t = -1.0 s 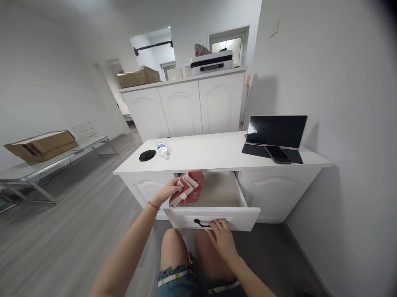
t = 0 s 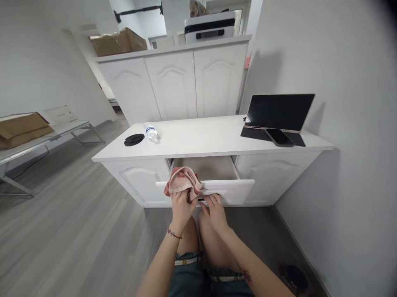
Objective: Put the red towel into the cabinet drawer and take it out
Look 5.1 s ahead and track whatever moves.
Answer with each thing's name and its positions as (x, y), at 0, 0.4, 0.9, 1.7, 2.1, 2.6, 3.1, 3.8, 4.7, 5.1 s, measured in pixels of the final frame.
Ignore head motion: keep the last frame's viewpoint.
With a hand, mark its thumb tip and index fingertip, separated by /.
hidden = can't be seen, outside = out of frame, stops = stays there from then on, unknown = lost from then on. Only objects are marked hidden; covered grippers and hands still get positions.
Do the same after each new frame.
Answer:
red patterned towel: (183, 181) (213, 180) (236, 183) (226, 201) (215, 205) (179, 202) (184, 197) (204, 197) (244, 249) (232, 246)
left hand: (193, 196)/(192, 186) (219, 197)/(221, 185) (242, 199)/(247, 185) (232, 211)/(237, 203) (210, 212)/(215, 206) (174, 211)/(182, 205) (186, 204)/(182, 193) (212, 210)/(213, 195) (243, 239)/(243, 235) (228, 236)/(226, 230)
right hand: (203, 203)/(201, 198) (223, 214)/(217, 208) (236, 240)/(229, 239) (236, 184)/(232, 176) (232, 182)/(229, 177) (231, 182)/(229, 177) (231, 182)/(228, 177) (232, 182)/(228, 177) (222, 195)/(217, 186) (204, 199)/(199, 197)

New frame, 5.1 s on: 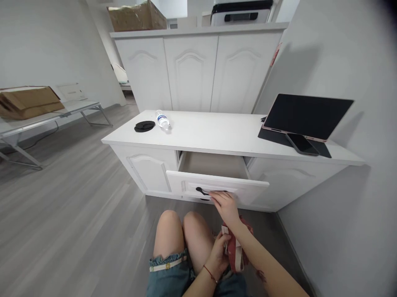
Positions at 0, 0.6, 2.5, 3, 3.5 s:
red patterned towel: (236, 247) (235, 242) hidden (196, 240) (198, 242)
white drawer with black handle: (212, 188) (213, 172) (212, 165) stops
white drawer with black handle: hidden (206, 186) (208, 184) (208, 184) (208, 194)
right hand: (213, 197)/(208, 194) (212, 179)/(208, 177) (212, 194)/(208, 188) (209, 191)/(207, 187) (209, 201)/(207, 200)

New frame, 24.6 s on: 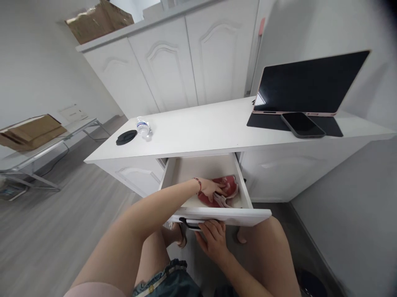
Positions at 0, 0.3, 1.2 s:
red patterned towel: (221, 191) (216, 197) (184, 198)
left hand: (211, 201)/(226, 196) (206, 211)/(220, 204) (174, 207)/(187, 200)

